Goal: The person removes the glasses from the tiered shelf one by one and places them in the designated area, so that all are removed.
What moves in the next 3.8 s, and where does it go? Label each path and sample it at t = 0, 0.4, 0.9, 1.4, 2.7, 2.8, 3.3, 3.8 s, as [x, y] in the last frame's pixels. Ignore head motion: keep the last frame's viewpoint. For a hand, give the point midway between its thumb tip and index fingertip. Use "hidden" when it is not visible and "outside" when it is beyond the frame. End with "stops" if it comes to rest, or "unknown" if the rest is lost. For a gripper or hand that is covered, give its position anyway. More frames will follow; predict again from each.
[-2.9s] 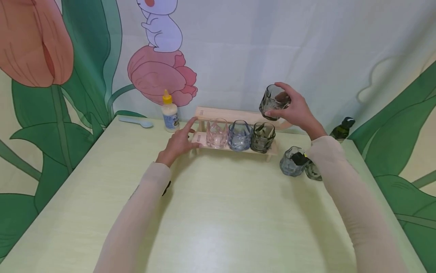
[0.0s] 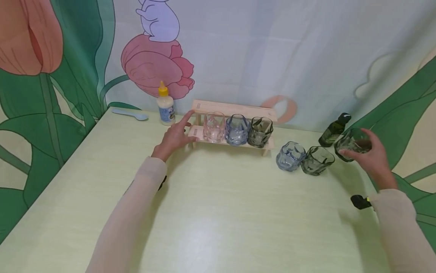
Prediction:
smoky gray glass: [352, 144] [349, 153] [344, 159] [340, 163] stops
right hand: [339, 137] [336, 144] [330, 152] [328, 155] [332, 139] [330, 136] [310, 130] [290, 128]

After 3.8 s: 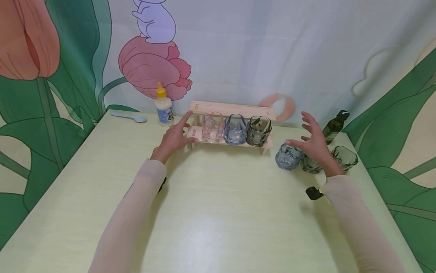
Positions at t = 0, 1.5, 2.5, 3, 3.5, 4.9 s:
smoky gray glass: [259, 131] [258, 131] [258, 131] [259, 131] [262, 129] [278, 158]
right hand: [289, 127] [256, 128] [252, 128] [252, 128] [256, 126] [269, 153]

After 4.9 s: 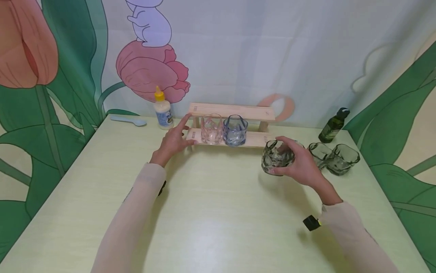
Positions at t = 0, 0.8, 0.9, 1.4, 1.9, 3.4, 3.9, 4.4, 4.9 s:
smoky gray glass: [277, 158] [289, 172] [291, 172] [293, 174] [294, 175] stops
right hand: [269, 153] [281, 165] [282, 166] [285, 167] [286, 168] [285, 145] [265, 134] [248, 129] [236, 128]

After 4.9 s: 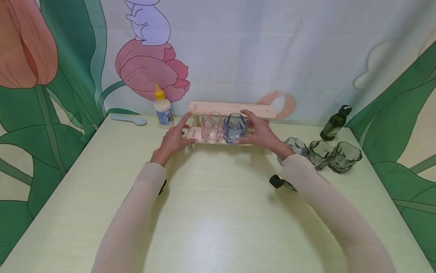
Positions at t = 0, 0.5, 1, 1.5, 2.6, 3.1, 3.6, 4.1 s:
blue glass: [235, 129] [235, 129] [234, 129] [234, 129] [246, 130] [259, 132] [275, 137] [294, 142]
right hand: [236, 127] [231, 127] [229, 127] [229, 127] [241, 128] [252, 129] [267, 132] [284, 137]

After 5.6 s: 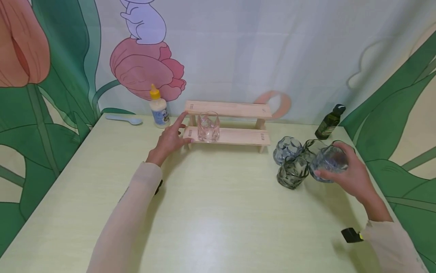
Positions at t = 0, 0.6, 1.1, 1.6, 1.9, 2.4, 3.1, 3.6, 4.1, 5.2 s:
blue glass: [328, 164] [325, 170] [320, 173] stops
right hand: [317, 155] [314, 162] [309, 166] [307, 167] [308, 166] [312, 161] [301, 142] [270, 131] [248, 128] [218, 126]

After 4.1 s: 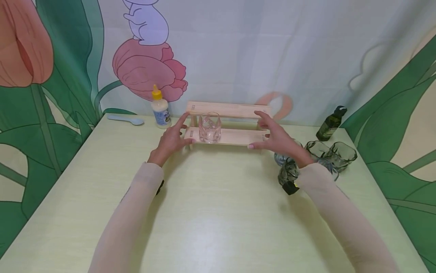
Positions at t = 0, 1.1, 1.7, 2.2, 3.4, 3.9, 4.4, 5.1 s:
pink glass: [210, 127] [210, 127] [210, 128] [210, 129] [210, 129] [217, 129] [233, 131] [262, 134]
right hand: [249, 128] [219, 127] [210, 127] [208, 126] [208, 127] [214, 127] [229, 128] [255, 130]

